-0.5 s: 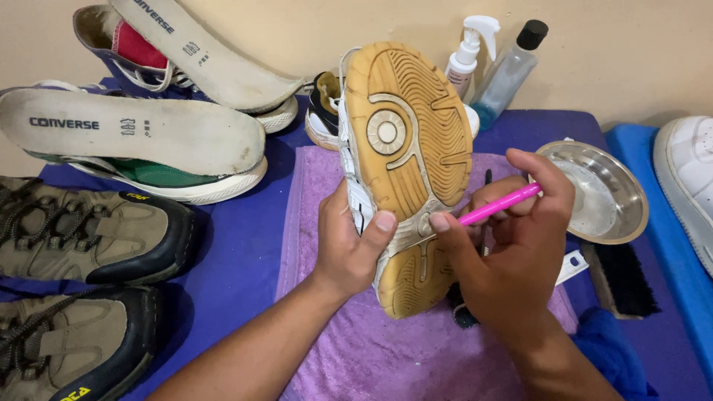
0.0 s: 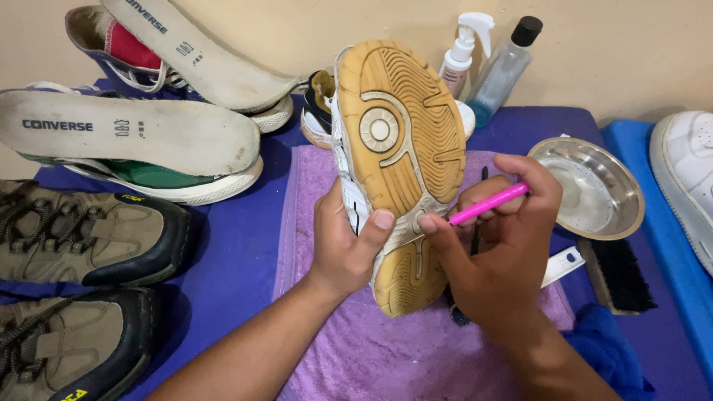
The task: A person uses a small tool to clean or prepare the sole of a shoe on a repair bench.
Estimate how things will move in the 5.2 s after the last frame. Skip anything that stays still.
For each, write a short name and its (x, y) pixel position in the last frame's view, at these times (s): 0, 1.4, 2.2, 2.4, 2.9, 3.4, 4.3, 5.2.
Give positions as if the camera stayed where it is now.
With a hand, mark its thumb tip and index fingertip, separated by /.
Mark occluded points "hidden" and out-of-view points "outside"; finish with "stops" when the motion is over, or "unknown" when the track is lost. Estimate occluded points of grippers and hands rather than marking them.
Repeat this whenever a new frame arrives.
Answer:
pink-handled metal pick: (471, 212) (451, 212) (456, 224) (462, 225) (495, 231) (506, 229) (522, 221) (529, 221)
left hand: (388, 210)/(384, 182) (392, 207)/(391, 171) (386, 203)/(389, 171) (385, 201)/(389, 168) (374, 198)/(386, 157) (376, 208)/(389, 173) (369, 196)/(396, 171) (366, 194)/(393, 170)
right hand: (426, 216)/(498, 165) (414, 226)/(467, 153) (423, 236)/(471, 164) (433, 229)/(489, 160) (453, 223)/(541, 187) (465, 218)/(554, 185) (486, 208)/(578, 216) (495, 205)/(582, 211)

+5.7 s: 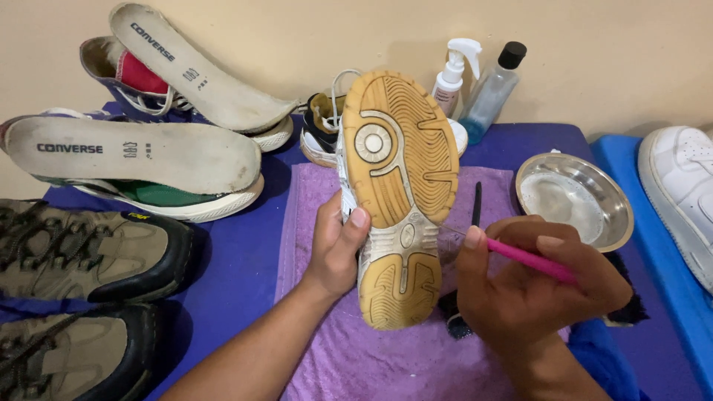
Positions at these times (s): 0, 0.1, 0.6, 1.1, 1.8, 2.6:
white sneaker with tan rubber sole: (398, 198) (399, 198) (398, 199) (399, 199) (400, 200) (382, 197)
pink-handled metal pick: (508, 251) (509, 252) (526, 239) (514, 230) (500, 237) (454, 221)
left hand: (363, 209)/(391, 187) (364, 210)/(394, 188) (359, 207)/(389, 183) (361, 208)/(390, 183) (363, 211)/(393, 189) (367, 206)/(380, 178)
right hand: (478, 231)/(555, 254) (478, 231)/(553, 255) (497, 227)/(589, 236) (484, 225)/(563, 232) (472, 233)/(533, 251) (442, 224)/(471, 231)

